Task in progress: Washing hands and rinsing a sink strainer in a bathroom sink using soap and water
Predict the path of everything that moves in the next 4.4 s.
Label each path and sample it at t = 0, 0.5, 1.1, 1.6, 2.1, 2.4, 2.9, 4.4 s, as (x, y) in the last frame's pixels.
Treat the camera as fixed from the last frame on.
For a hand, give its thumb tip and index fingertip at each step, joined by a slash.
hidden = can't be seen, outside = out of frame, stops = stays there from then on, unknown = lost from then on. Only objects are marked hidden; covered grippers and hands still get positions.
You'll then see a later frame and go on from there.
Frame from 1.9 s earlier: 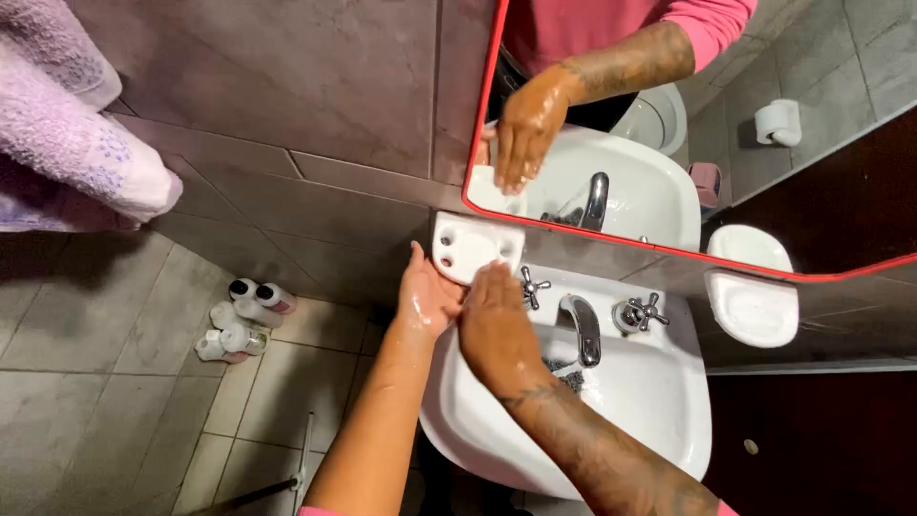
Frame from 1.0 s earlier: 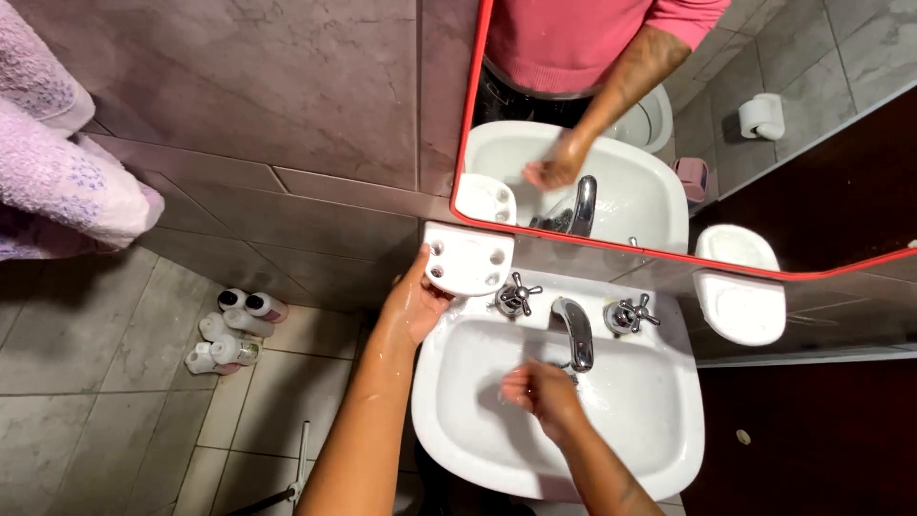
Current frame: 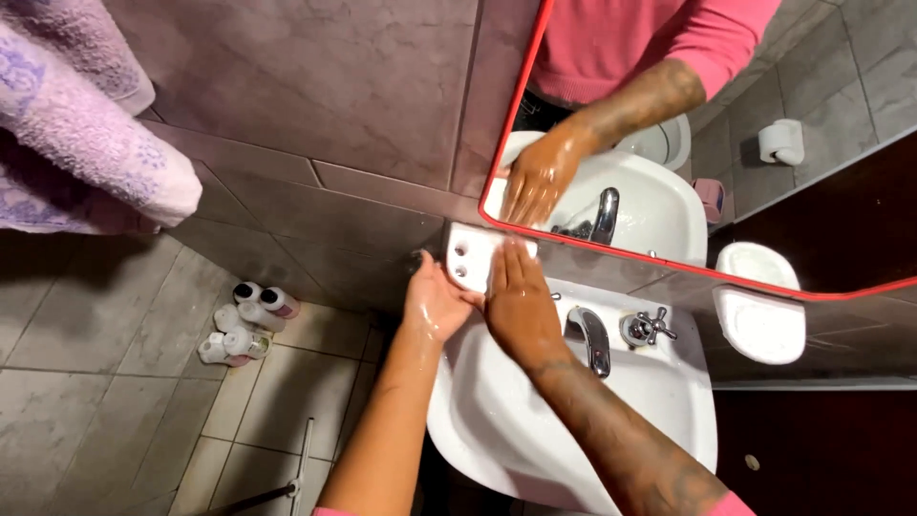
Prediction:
left hand: (426, 250)/(463, 244) (440, 250)/(467, 260) (448, 265)/(456, 263) (410, 281)/(413, 277) (437, 261)/(469, 250) (431, 258)/(473, 258) (449, 254)/(449, 262) (462, 253)/(486, 245)
right hand: (467, 297)/(498, 249) (460, 305)/(475, 270) (560, 366)/(558, 364) (588, 377)/(579, 369) (462, 280)/(462, 256) (440, 312)/(450, 264) (459, 299)/(489, 250) (574, 276)/(552, 267)

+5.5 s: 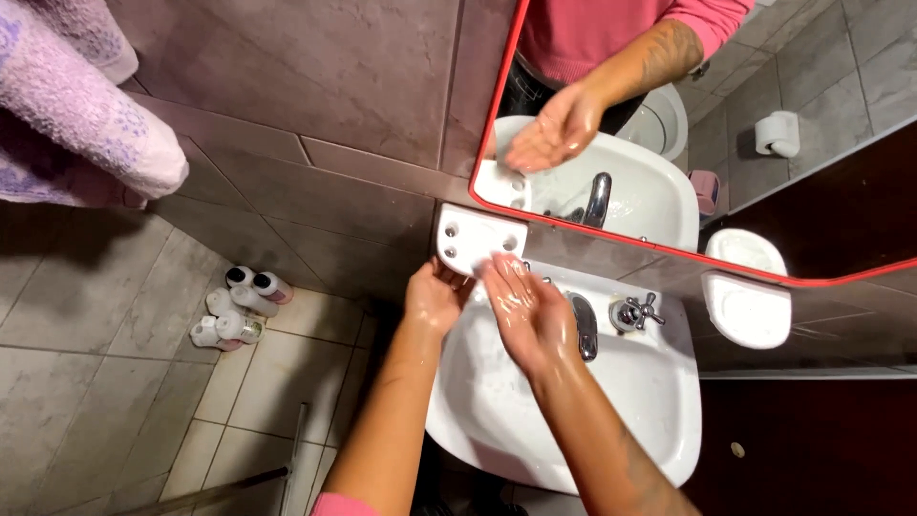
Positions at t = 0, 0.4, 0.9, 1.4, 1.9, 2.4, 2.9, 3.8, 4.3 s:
left hand: (440, 257)/(445, 257) (434, 231)/(465, 227) (439, 225)/(451, 231) (442, 242)/(441, 246) (423, 234)/(448, 237) (428, 225)/(468, 231) (437, 224)/(463, 232) (435, 295)/(441, 283) (597, 394)/(601, 396)
right hand: (529, 284)/(513, 265) (563, 360)/(557, 349) (581, 359)/(578, 351) (538, 263)/(516, 248) (576, 353)/(570, 349) (508, 265)/(489, 253) (442, 279)/(467, 228) (541, 357)/(534, 353) (684, 341)/(662, 331)

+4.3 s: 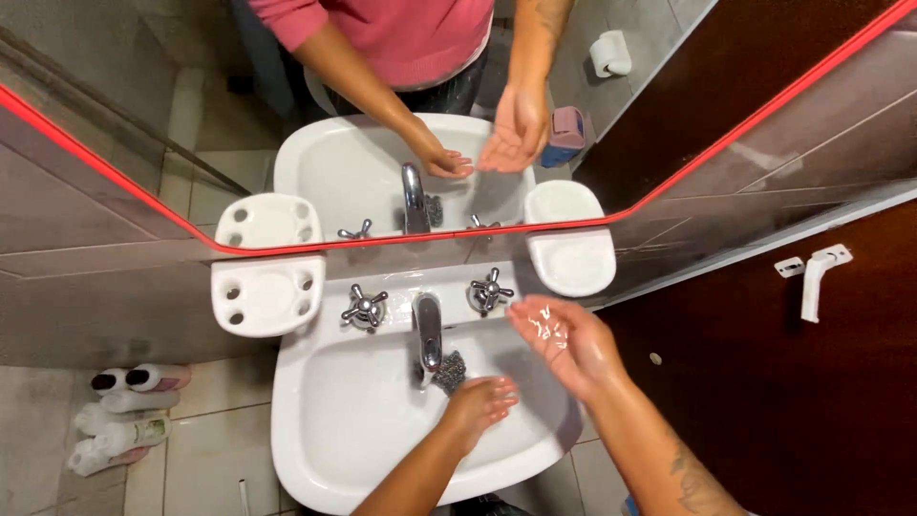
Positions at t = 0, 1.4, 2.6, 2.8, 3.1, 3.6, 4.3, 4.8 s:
left hand: (499, 383)/(506, 382) (383, 389)/(390, 381) (434, 358)/(444, 352) (430, 359)/(439, 351) (434, 369)/(439, 359) (374, 397)/(383, 381) (390, 390)/(402, 377) (389, 390)/(400, 377)
right hand: (548, 310)/(527, 306) (390, 352)/(395, 365) (518, 304)/(526, 257) (530, 293)/(548, 243) (527, 330)/(544, 317) (416, 365)/(413, 361) (500, 323)/(488, 318) (520, 303)/(530, 263)

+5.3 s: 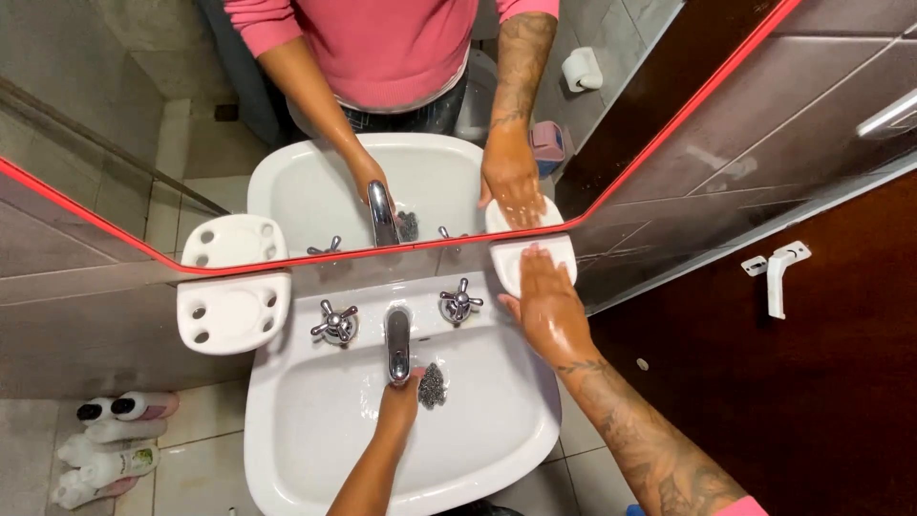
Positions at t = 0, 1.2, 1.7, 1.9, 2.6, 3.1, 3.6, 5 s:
left hand: (414, 376)/(423, 371) (414, 369)/(423, 363) (423, 366)/(433, 361) (410, 376)/(420, 370) (406, 371)/(417, 366) (392, 382)/(400, 377) (380, 371)/(388, 366) (410, 376)/(418, 373)
right hand: (501, 299)/(523, 257) (442, 365)/(432, 365) (564, 266)/(543, 258) (533, 283)/(570, 245) (461, 364)/(449, 328) (507, 309)/(510, 271) (390, 369)/(382, 371) (428, 378)/(422, 374)

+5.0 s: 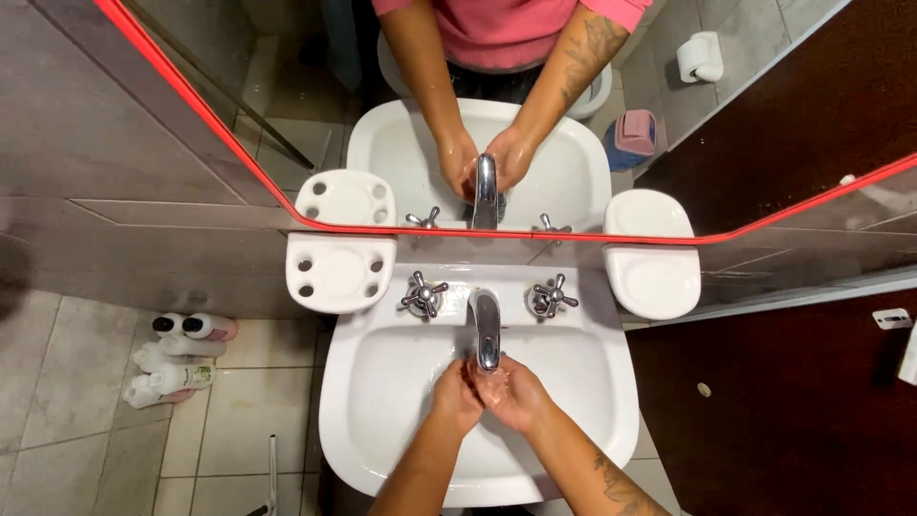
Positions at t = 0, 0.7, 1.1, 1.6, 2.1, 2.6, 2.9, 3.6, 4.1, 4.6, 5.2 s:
left hand: (466, 354)/(474, 352) (469, 357)/(477, 359) (467, 364)/(473, 370) (471, 319)/(479, 289) (400, 356)/(411, 328) (385, 343)/(359, 303) (388, 423)/(344, 390) (495, 341)/(511, 343) (488, 372)/(506, 375) (473, 358)/(478, 352) (471, 325)/(483, 322)
right hand: (488, 361)/(483, 356) (522, 342)/(506, 340) (497, 360)/(488, 356) (504, 341)/(501, 298) (563, 352)/(556, 331) (570, 352)/(585, 312) (502, 403)/(500, 397) (532, 316)/(513, 310) (537, 316)/(518, 322) (487, 355)/(481, 353) (549, 311)/(531, 295)

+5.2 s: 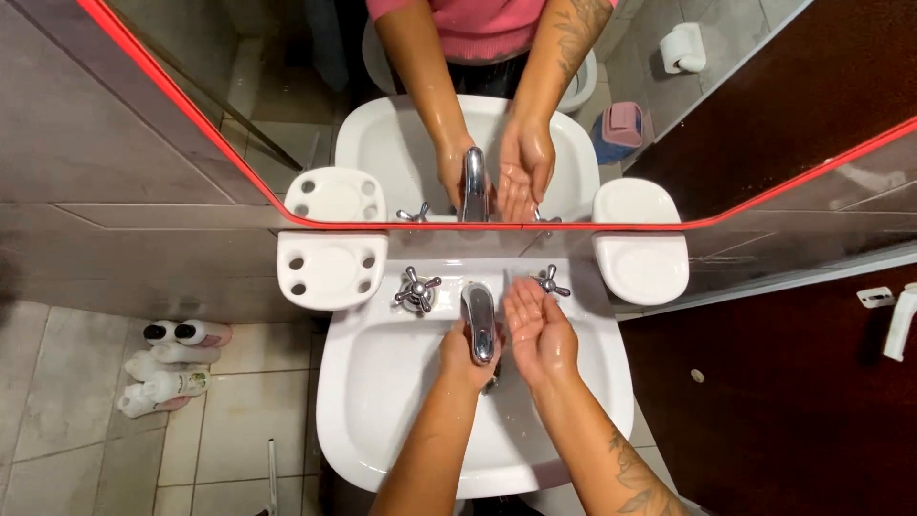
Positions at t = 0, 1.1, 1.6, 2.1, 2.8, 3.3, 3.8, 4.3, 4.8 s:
left hand: (468, 319)/(480, 315) (438, 359)/(453, 341) (361, 315)/(377, 297) (399, 303)/(400, 262) (449, 353)/(454, 344) (482, 341)/(491, 341) (382, 328)/(379, 288) (418, 383)/(419, 339) (316, 377)/(325, 354)
right hand: (544, 301)/(526, 286) (490, 351)/(478, 345) (506, 267)/(487, 262) (508, 323)/(492, 330) (554, 296)/(539, 283) (596, 334)/(584, 321) (562, 362)/(546, 327) (483, 339)/(470, 345) (385, 358)/(384, 329)

